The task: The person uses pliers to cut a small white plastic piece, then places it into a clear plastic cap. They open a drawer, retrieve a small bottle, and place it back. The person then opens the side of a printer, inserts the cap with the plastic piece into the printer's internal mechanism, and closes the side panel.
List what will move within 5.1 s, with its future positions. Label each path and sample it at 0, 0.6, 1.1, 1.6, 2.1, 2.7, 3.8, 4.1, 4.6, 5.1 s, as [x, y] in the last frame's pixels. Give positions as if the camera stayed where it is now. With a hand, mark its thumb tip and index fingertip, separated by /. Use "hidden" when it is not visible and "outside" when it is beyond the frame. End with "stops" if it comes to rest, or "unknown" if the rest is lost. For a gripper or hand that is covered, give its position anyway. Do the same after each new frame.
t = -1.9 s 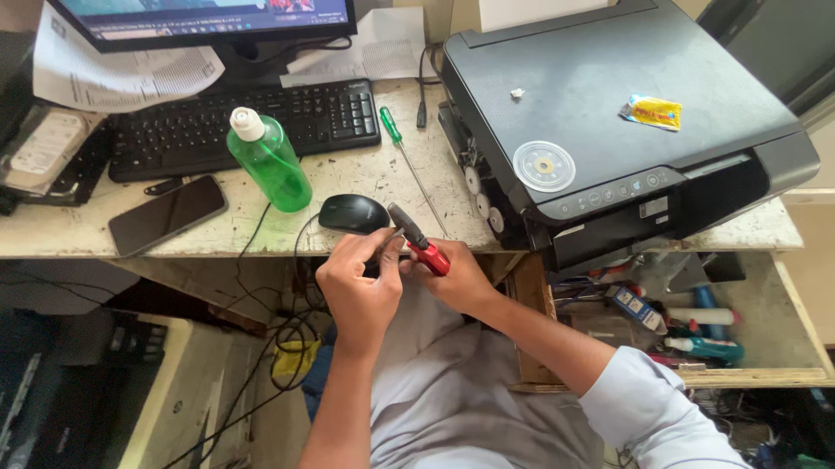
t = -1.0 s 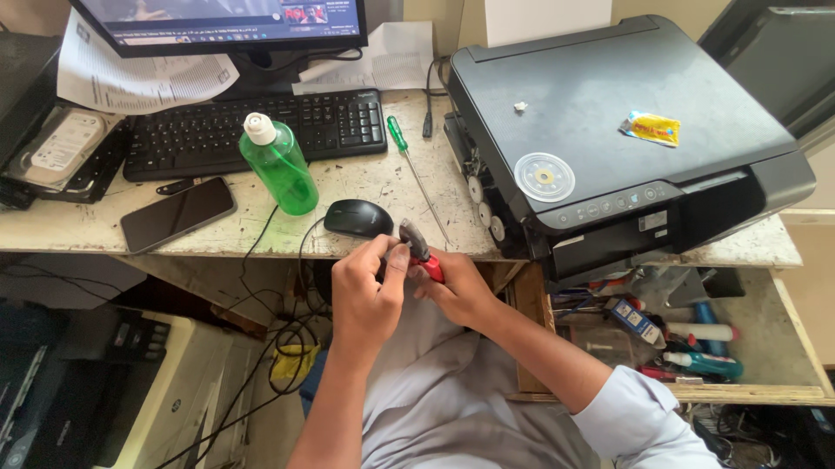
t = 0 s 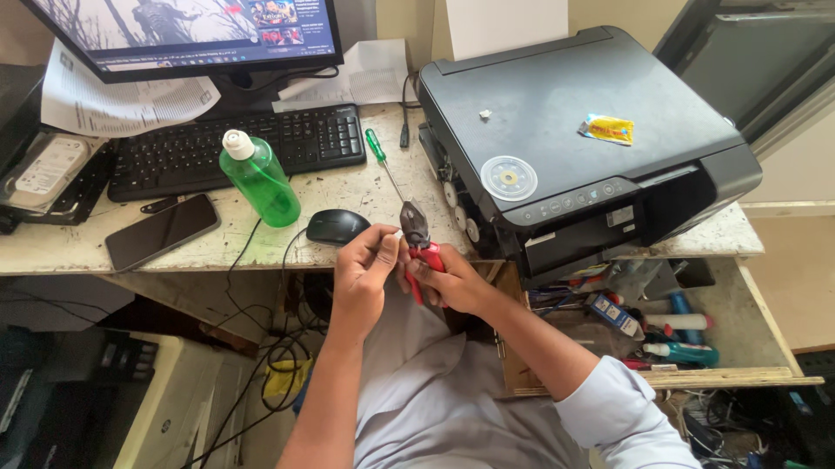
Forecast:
red-handled pliers: [420, 248] [423, 253] [433, 258] [644, 340] [643, 356] [584, 317] stops
small white glue tube: [398, 234] [400, 253] [394, 266] [412, 260] [434, 239] [453, 222] [503, 154] [504, 156] [527, 176] [512, 148]
left hand: [393, 236]/[408, 247] [402, 251]/[399, 253] [388, 271]/[404, 273] [395, 270]/[432, 277] [407, 246]/[459, 256] [439, 224]/[457, 214] [514, 163]/[503, 139] [508, 156]/[510, 133] [528, 168]/[530, 146] [522, 145]/[520, 120]
right hand: [411, 265]/[409, 273] [419, 263]/[402, 246] [417, 263]/[403, 245] [655, 356]/[634, 317] [656, 357]/[649, 341] [496, 247]/[491, 222] [521, 139]/[517, 149] [529, 139]/[518, 160] [539, 157]/[516, 160] [531, 126]/[516, 135]

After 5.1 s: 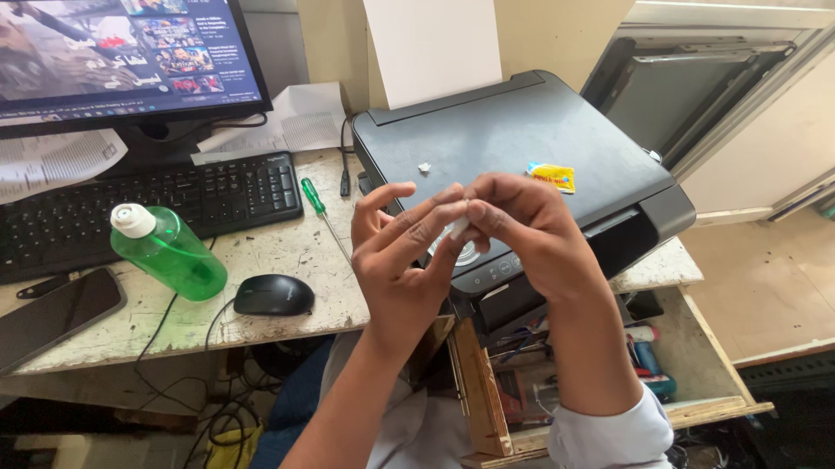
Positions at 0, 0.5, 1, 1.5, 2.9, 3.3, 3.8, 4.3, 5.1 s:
small white glue tube: [458, 228] [456, 218] [450, 217] [448, 219] [446, 226] [447, 225] [446, 228] [452, 219] [577, 268]
left hand: [469, 225]/[464, 202] [472, 270]/[439, 215] [465, 287]/[447, 244] [463, 284]/[442, 245] [462, 280]/[442, 244] [463, 280]/[442, 245] [465, 279]/[442, 244] [461, 278]/[439, 245] [455, 282]/[437, 243]
right hand: [476, 205]/[461, 211] [461, 200]/[467, 199] [455, 214]/[459, 207] [458, 219]/[455, 206] [451, 219]/[452, 212] [453, 218]/[455, 212] [457, 217]/[454, 210] [457, 215]/[458, 210] [592, 261]/[587, 254]

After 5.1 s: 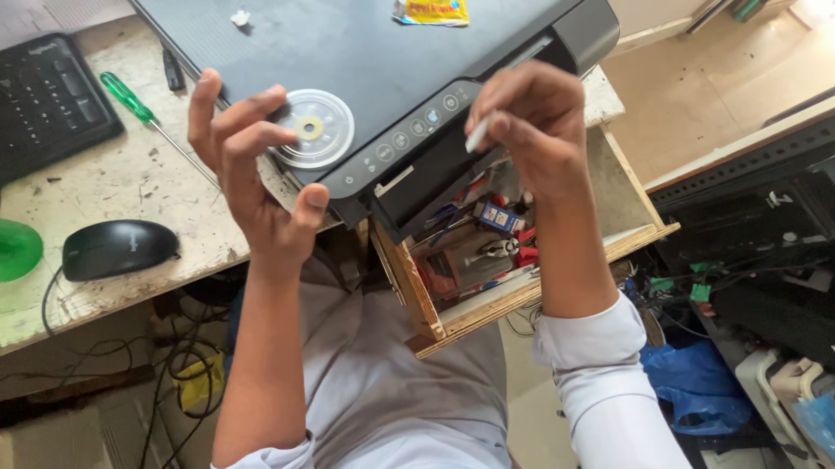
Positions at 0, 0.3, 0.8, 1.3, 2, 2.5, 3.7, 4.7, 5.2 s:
small white glue tube: [478, 134] [455, 186] hidden hidden hidden hidden [516, 223] hidden hidden
square metal container: [562, 159] [562, 159] [562, 159] [562, 159] [549, 174] [491, 252] [425, 307] [519, 253] [559, 167]
left hand: [324, 191]/[294, 144] [316, 193]/[282, 145] [315, 188]/[266, 142] [283, 192]/[220, 148] [240, 178]/[239, 164] [451, 329]/[413, 255] [426, 329]/[402, 264] [491, 309]/[462, 239] [478, 310]/[464, 305]
right hand: [492, 120]/[487, 113] [463, 177]/[465, 174] [462, 164]/[462, 159] [489, 148]/[485, 146] [556, 205]/[549, 201] [532, 303]/[529, 289] [527, 219]/[528, 219] [564, 228]/[564, 227] [589, 153]/[596, 153]

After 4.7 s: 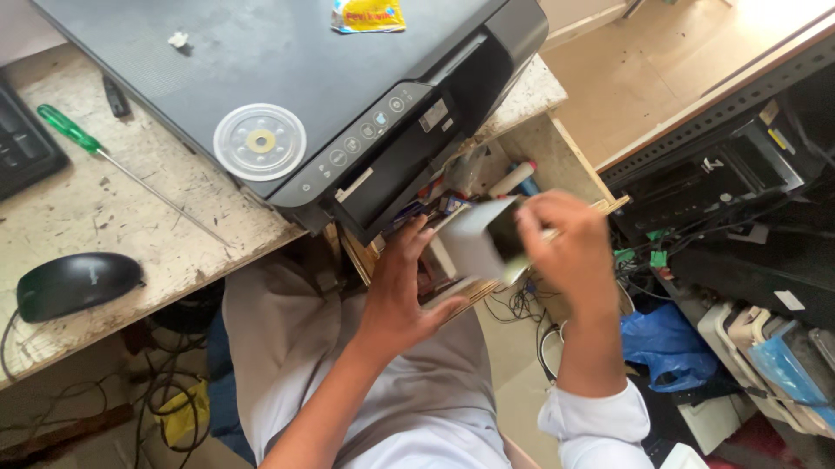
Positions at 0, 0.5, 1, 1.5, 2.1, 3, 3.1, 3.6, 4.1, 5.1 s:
small white glue tube: hidden hidden hidden hidden hidden [367, 253] [301, 309] [236, 293] [242, 308] [288, 243]
square metal container: [487, 241] [519, 157] [515, 159] [513, 158] [521, 147] [514, 142] [514, 142] [514, 142] [514, 142] hidden
left hand: [464, 297]/[427, 232] [452, 300]/[438, 297] [452, 304]/[439, 301] [454, 300]/[439, 299] [451, 295]/[441, 295] [314, 290]/[309, 293] [293, 292]/[283, 287] [245, 309]/[217, 309] [253, 312]/[223, 308] [180, 259]/[142, 191]
right hand: [525, 212]/[525, 212] [546, 140]/[552, 139] [542, 151]/[543, 146] [536, 144]/[541, 136] [526, 141]/[536, 135] [377, 266]/[384, 264] [329, 324]/[315, 327] [272, 300]/[244, 292] [255, 311]/[256, 309] [317, 231]/[340, 232]

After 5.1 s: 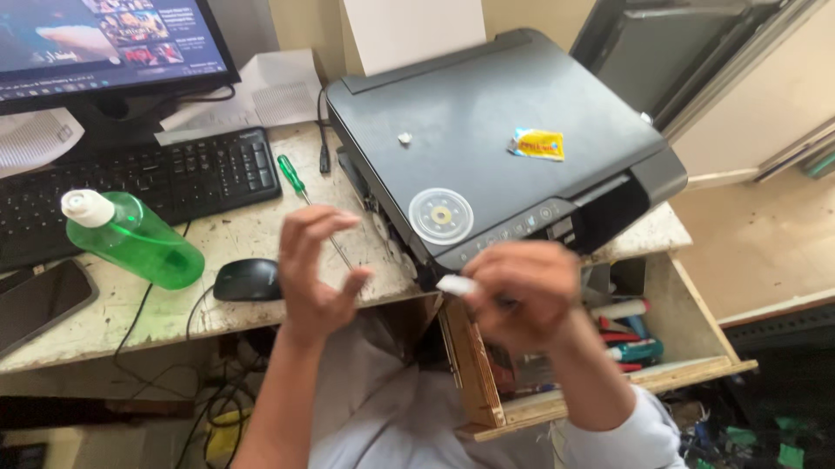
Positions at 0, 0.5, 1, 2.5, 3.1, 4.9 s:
small white glue tube: [457, 285] [443, 205] [444, 202] [494, 164] stops
clear round plastic disc: [441, 215] [441, 215] [441, 215] [442, 222] [396, 289] [331, 207]
left hand: [372, 273]/[356, 220] [446, 255]/[430, 220] [445, 258]/[417, 218] [450, 303]/[391, 255] [433, 315]/[349, 272] [364, 221]/[312, 196]
right hand: [468, 284]/[483, 290] [454, 191]/[464, 170] [458, 191]/[469, 175] [433, 257]/[437, 166] [391, 335]/[379, 226] unknown

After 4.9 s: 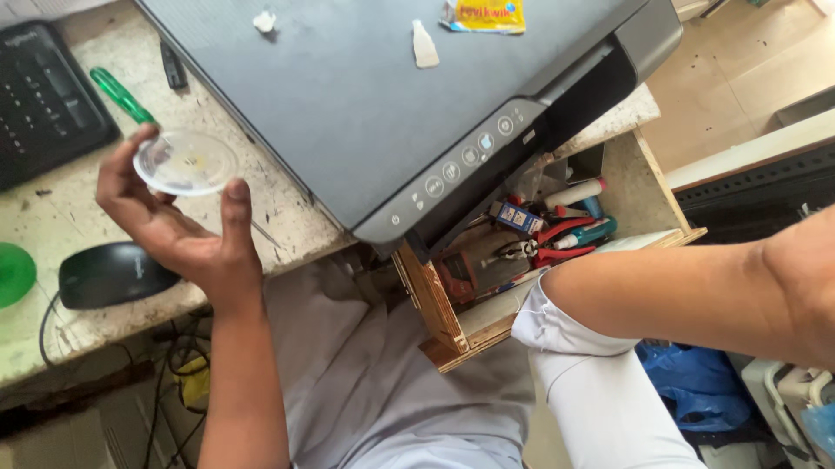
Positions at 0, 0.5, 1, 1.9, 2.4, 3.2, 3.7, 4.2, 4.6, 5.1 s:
clear round plastic disc: [187, 162] [189, 176] [166, 149] [205, 157] [206, 173] [185, 170] [187, 170] [189, 169] [188, 159] [194, 163]
clear plastic bag: [526, 180] [526, 180] [526, 180] [526, 180] [526, 180] [535, 218] [529, 221] [543, 209] [560, 189] [560, 189]
left hand: [243, 179]/[140, 155] [250, 194]/[148, 169] [224, 182]/[130, 148] [251, 191]/[206, 155] [244, 196]/[219, 170] [223, 190]/[199, 191] [228, 189]/[228, 198] [239, 192]/[189, 164] [243, 188]/[180, 149] [246, 194]/[179, 151]

